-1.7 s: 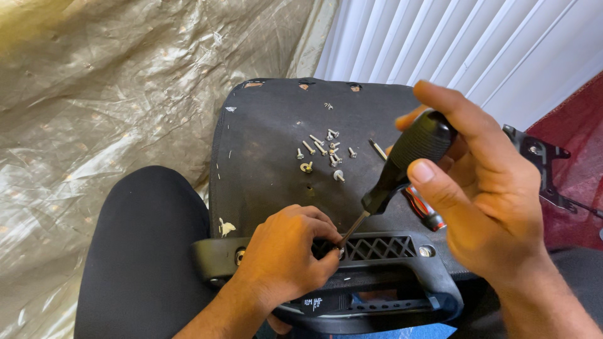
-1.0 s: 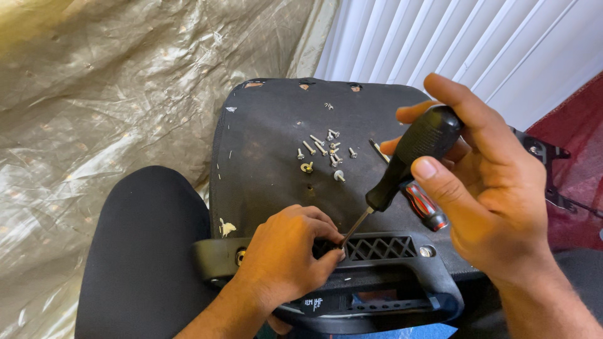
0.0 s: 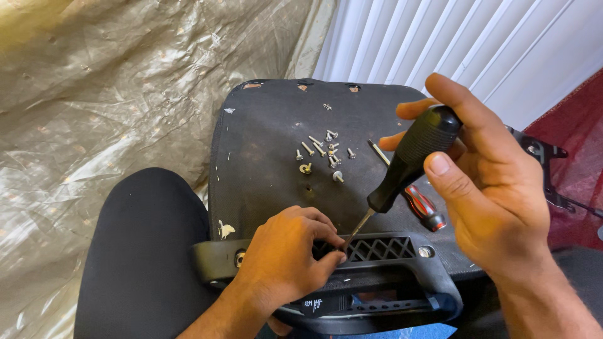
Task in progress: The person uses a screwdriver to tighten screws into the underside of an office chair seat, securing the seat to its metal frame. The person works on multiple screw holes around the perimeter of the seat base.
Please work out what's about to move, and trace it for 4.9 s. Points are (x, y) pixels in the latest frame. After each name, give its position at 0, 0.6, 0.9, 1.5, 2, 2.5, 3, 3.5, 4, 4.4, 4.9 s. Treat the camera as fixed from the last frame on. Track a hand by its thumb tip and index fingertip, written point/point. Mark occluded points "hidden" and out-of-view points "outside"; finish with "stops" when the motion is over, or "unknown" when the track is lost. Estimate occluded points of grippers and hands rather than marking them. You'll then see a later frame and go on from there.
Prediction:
black-handled screwdriver: (405, 169) (400, 172) (406, 174) (407, 175) (411, 178) (427, 170) stops
left hand: (341, 258)/(341, 246) (338, 256)/(339, 249) (335, 254)/(337, 247) (336, 254)/(339, 245) (338, 253)/(335, 249) (340, 257)/(336, 250) (342, 255)/(341, 248) (342, 256)/(332, 250) (342, 261)/(327, 253) (342, 257)/(327, 249) (348, 257)/(331, 247)
right hand: (435, 162)/(438, 95) (422, 175)/(431, 96) (399, 166)/(428, 99) (406, 167)/(432, 114) (414, 165)/(436, 114) (434, 147)/(467, 104) (428, 150)/(462, 109) (434, 145)/(470, 108) (434, 148)/(468, 111) stops

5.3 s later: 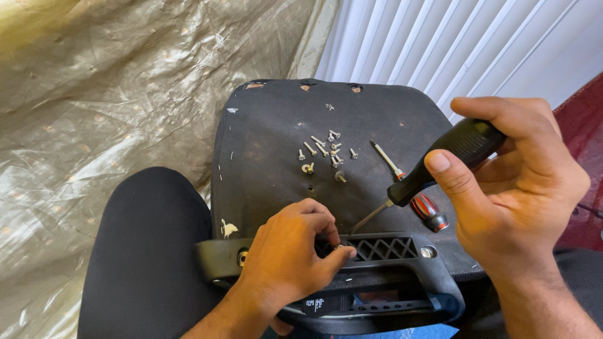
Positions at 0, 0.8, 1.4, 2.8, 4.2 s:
left hand: (348, 254)/(332, 249) (340, 259)/(344, 246) (348, 261)/(332, 248) (342, 255)/(337, 254) (345, 256)/(336, 252)
right hand: (431, 150)/(465, 113) (430, 151)/(463, 118) (439, 149)/(508, 93) (440, 150)/(480, 108) (435, 150)/(469, 101)

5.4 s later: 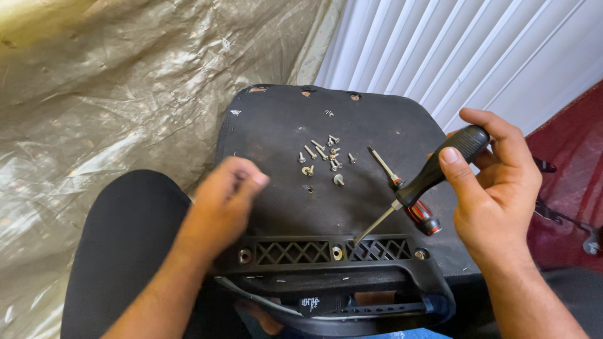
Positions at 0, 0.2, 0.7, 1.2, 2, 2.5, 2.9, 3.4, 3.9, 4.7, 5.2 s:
black-handled screwdriver: (426, 181) (423, 180) (438, 170) (535, 261) (437, 298) (382, 266) (401, 305) (384, 307) (380, 303) (376, 267) (382, 299)
black office chair seat: (336, 184) (336, 184) (339, 179) (350, 180) (316, 149) (316, 149) (316, 149) (311, 149) (310, 150) (307, 149) (305, 148)
black plastic armrest with lattice bracket: (339, 256) (339, 256) (339, 256) (339, 256) (339, 256) (380, 197) (381, 202) (383, 199) (382, 198) (387, 197) (391, 198)
metal screw: hidden hidden hidden hidden (294, 223) (307, 229) hidden hidden hidden hidden hidden
left hand: (265, 181)/(262, 180) (227, 169)/(230, 173) (251, 182)/(255, 184) (231, 172)/(235, 173) (291, 205)/(293, 209) (302, 210)/(306, 213) (275, 205)/(276, 230) (294, 205)/(292, 218) (299, 210)/(295, 223) (302, 211)/(301, 221) (304, 211)/(303, 224)
right hand: (444, 151)/(464, 121) (441, 153)/(463, 121) (466, 143)/(504, 106) (519, 194)/(512, 209) (407, 241)/(404, 229) (344, 259)/(380, 236) (380, 260)/(398, 250) (367, 253)/(380, 255) (365, 249)/(380, 247) (337, 251)/(387, 234) (351, 259)/(394, 246)

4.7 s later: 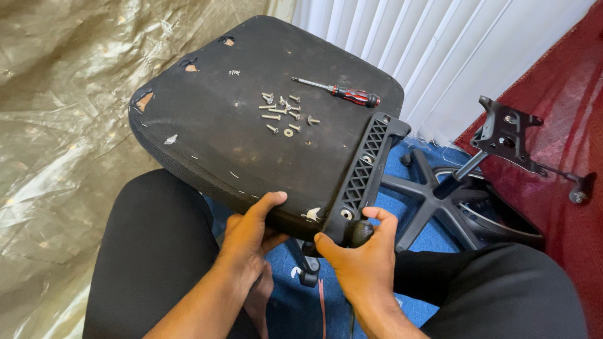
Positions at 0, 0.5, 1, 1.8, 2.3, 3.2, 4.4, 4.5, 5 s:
black-handled screwdriver: (359, 243) (367, 274) (364, 276) (394, 278) (398, 271) (388, 267) (382, 257) (382, 257) (398, 244)
metal screw: hidden hidden hidden hidden (351, 194) hidden (352, 217) stops
left hand: (278, 195)/(279, 204) (279, 195)/(281, 207) (280, 196)/(281, 207) (270, 188)/(272, 192) (355, 198)/(358, 183) (349, 218)/(352, 213) (198, 165)/(238, 149) (197, 166)/(240, 149) (200, 182)/(237, 162)
right hand: (318, 232)/(367, 209) (333, 238)/(376, 218) (327, 235)/(367, 221) (411, 217)/(407, 221) (409, 212)/(408, 216) (397, 224)/(398, 216) (391, 213)/(400, 217) (391, 214)/(399, 219) (413, 204)/(419, 207)

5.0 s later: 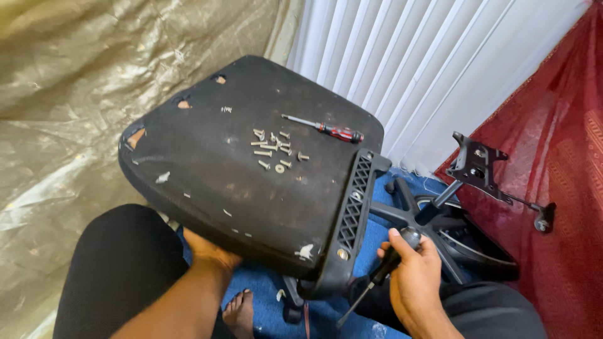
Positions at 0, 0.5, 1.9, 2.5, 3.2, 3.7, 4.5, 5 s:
black-handled screwdriver: (382, 271) (390, 259) (383, 258) (416, 247) (439, 205) (425, 208) (424, 207) (423, 201)
black office chair seat: (257, 164) (260, 186) (251, 184) (246, 171) stops
metal screw: (343, 254) (343, 254) (343, 254) (343, 254) (358, 262) (352, 265) stops
left hand: (187, 208)/(224, 187) (185, 257)/(228, 241) (212, 233)/(225, 233) (341, 324)/(311, 325) (347, 267)/(358, 256) (352, 282)/(357, 260) (338, 324)/(348, 242) (333, 314)/(348, 249)
right hand: (395, 232)/(401, 235) (394, 227)/(401, 229) (375, 232)/(364, 218) (436, 218)/(445, 203) (473, 182)/(495, 151) (434, 187)/(471, 150) (427, 196)/(456, 144) (433, 184)/(459, 134)

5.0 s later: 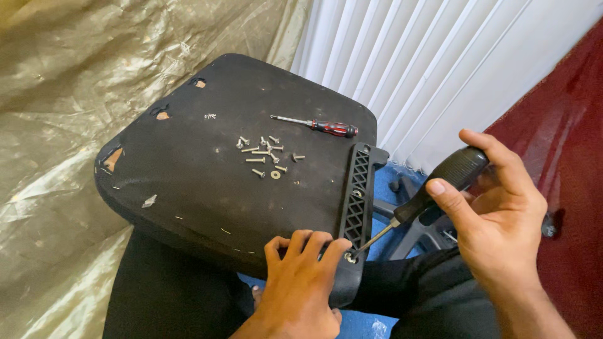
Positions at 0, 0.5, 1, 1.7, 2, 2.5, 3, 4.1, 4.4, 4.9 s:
black-handled screwdriver: (423, 198) (418, 205) (419, 203) (422, 197) (403, 190) (406, 189) (399, 192) (408, 199) (399, 194) (402, 194)
metal screw: (350, 257) (357, 263) (355, 259) (351, 255) (335, 252) (339, 252) (335, 253) (337, 254) stops
left hand: (331, 311)/(346, 246) (348, 299)/(339, 268) (327, 282)/(308, 303) (307, 266)/(295, 257) (301, 261)/(281, 248) (328, 258)/(275, 242) (321, 260)/(274, 246) (309, 248)/(303, 248) (307, 249)/(306, 246) (310, 252)/(312, 248)
right hand: (433, 181)/(462, 130) (424, 192)/(448, 140) (424, 187)/(450, 138) (433, 175)/(457, 129) (428, 179)/(450, 115) (423, 187)/(448, 120) (414, 192)/(436, 123) (436, 178)/(445, 131) (432, 179)/(432, 130) (441, 177)/(436, 122)

